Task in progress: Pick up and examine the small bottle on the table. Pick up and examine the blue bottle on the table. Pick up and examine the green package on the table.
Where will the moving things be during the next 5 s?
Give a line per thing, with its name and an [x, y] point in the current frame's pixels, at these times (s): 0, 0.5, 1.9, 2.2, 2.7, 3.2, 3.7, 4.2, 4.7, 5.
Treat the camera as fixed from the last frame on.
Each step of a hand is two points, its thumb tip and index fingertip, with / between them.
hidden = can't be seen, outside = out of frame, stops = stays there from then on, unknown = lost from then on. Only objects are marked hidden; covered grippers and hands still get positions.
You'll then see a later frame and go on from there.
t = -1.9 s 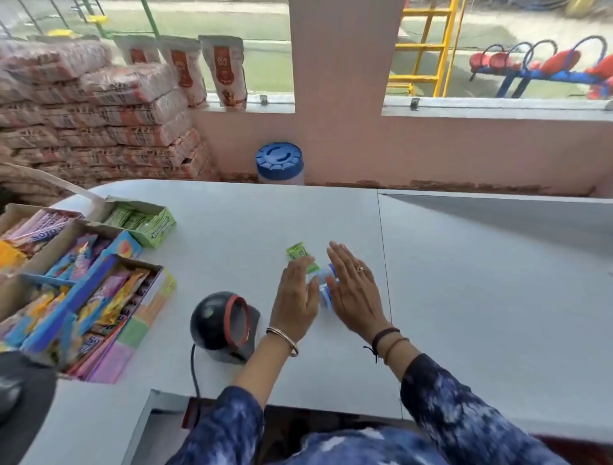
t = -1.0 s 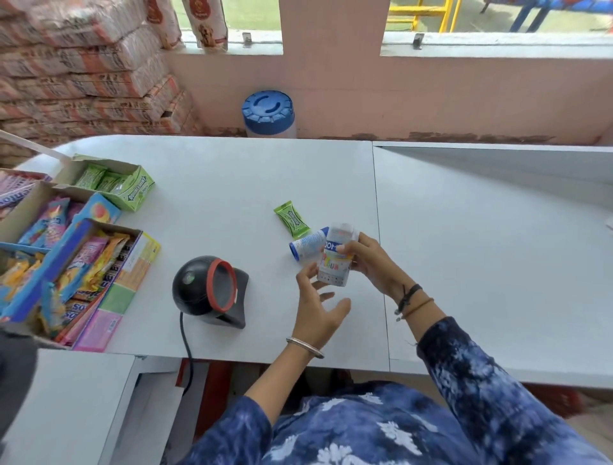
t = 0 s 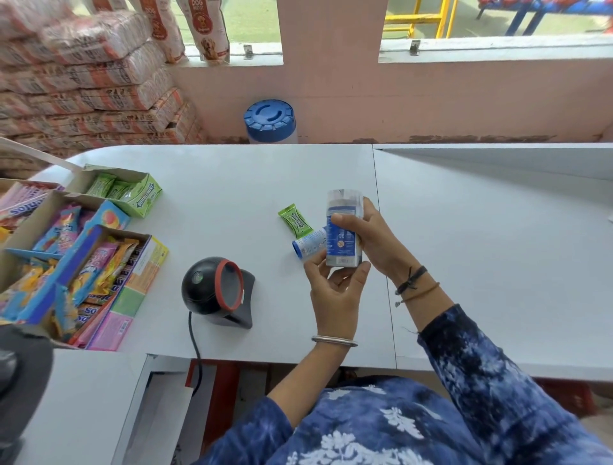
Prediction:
small clear bottle with blue label: [344, 228] [296, 248] [340, 180] stops
blue bottle with pointed cap: [311, 244] hidden [317, 237] [319, 232] [322, 210] [282, 248] [268, 252] [348, 209] stops
small green snack package: [295, 221] [295, 221] [295, 221] [295, 221] [295, 221] [295, 221] [295, 221] [294, 219] [305, 238] [309, 248]
left hand: [365, 264]/[333, 248] [297, 271]/[292, 259] [310, 258]/[301, 241] [323, 248]/[310, 244] [345, 243]/[314, 231] [280, 271]/[280, 262] [268, 274]/[274, 263] [317, 226]/[287, 219] [306, 253]/[306, 252] [314, 263]/[317, 260]
right hand: [333, 219]/[334, 206] [290, 246]/[302, 225] [339, 190]/[362, 183] [328, 222]/[320, 224] [325, 189]/[313, 187] [281, 239]/[289, 228] [254, 254]/[272, 230] [339, 212]/[357, 197] [316, 239]/[319, 236] [312, 244]/[315, 236]

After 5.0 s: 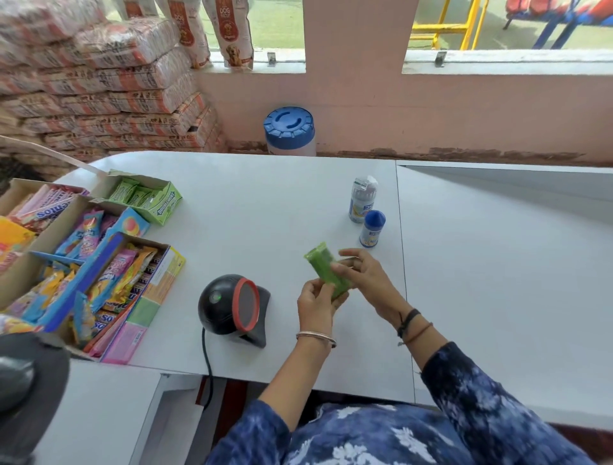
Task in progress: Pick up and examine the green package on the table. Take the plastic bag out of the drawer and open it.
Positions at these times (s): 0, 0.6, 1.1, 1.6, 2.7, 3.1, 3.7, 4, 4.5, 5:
small green snack package: [329, 269] [359, 257] [308, 294] [294, 296] [371, 261] stops
white plastic bag with red print: [172, 427] [172, 427] [172, 427] [172, 427] [172, 427] [172, 427] [185, 447] outside [353, 415] [328, 125]
left hand: [333, 285]/[336, 283] [345, 265]/[347, 262] [305, 297]/[312, 284] [295, 301]/[299, 285] [312, 354]/[323, 332] outside outside outside [312, 370]/[297, 380] [291, 5]/[275, 8]
right hand: [333, 266]/[335, 258] [371, 252]/[366, 257] [315, 302]/[318, 298] [298, 313]/[300, 304] [348, 343]/[340, 324] outside outside outside [357, 420]/[357, 408] [385, 6]/[388, 46]

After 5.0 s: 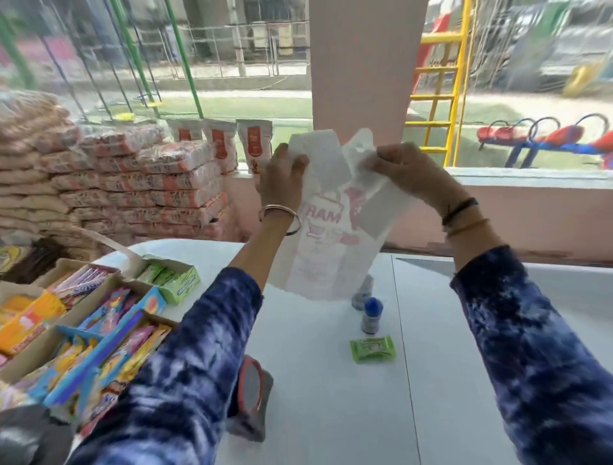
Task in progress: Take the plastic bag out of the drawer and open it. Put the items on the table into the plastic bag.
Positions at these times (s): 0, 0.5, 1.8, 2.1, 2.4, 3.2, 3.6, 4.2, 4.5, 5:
small clear bottle with blue label: [362, 292] [362, 292] [362, 292] [362, 292] [362, 292] [362, 292] [362, 281] [354, 251] stops
blue bottle with pointed cap: [372, 315] [372, 315] [372, 315] [372, 315] [372, 315] [372, 315] [372, 315] [372, 315] [372, 315] [365, 298]
white plastic bag with red print: [330, 225] [322, 246] [349, 234] [354, 237] [347, 235] [350, 239] [345, 243] [332, 251] [329, 254] [334, 255]
left hand: [305, 157]/[294, 155] [325, 212]/[331, 226] [330, 249]/[329, 231] [330, 238]/[325, 225] [349, 211]/[343, 218] [330, 236]/[338, 233] [326, 240]/[335, 241] [310, 246]/[318, 253] [307, 248]/[316, 254] [313, 249]/[321, 254]
right hand: [365, 159]/[370, 180] [329, 230]/[339, 228] [377, 195]/[367, 189] [386, 196]/[376, 194] [373, 201]/[378, 187] [350, 267]/[358, 259] [359, 283]/[362, 264] [355, 243]/[360, 235] [351, 250]/[353, 231] [362, 289]/[366, 283]

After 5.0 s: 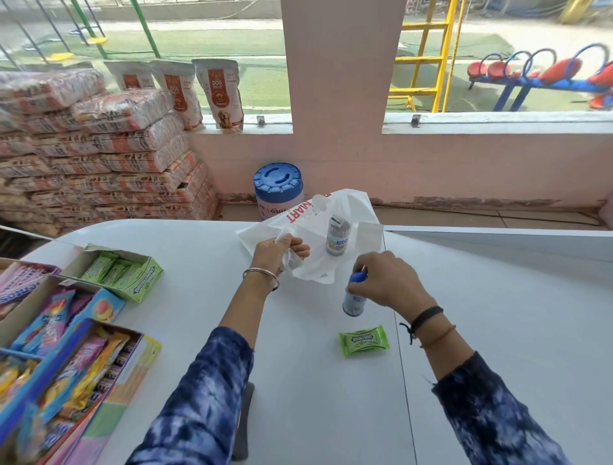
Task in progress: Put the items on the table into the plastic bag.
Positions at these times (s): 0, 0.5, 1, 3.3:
blue bottle with pointed cap: [355, 293] [316, 241] [316, 238] hidden
small green snack package: [364, 341] [364, 341] [364, 341] [317, 185]
white plastic bag with red print: [318, 235] [308, 233] [314, 233] [319, 165]
left hand: [291, 235]/[302, 241] [288, 235]/[298, 240] [290, 239]/[299, 246] [299, 113]/[303, 113]
right hand: [352, 286]/[357, 277] [319, 231]/[318, 229] [341, 315]/[346, 292] [348, 100]/[346, 103]

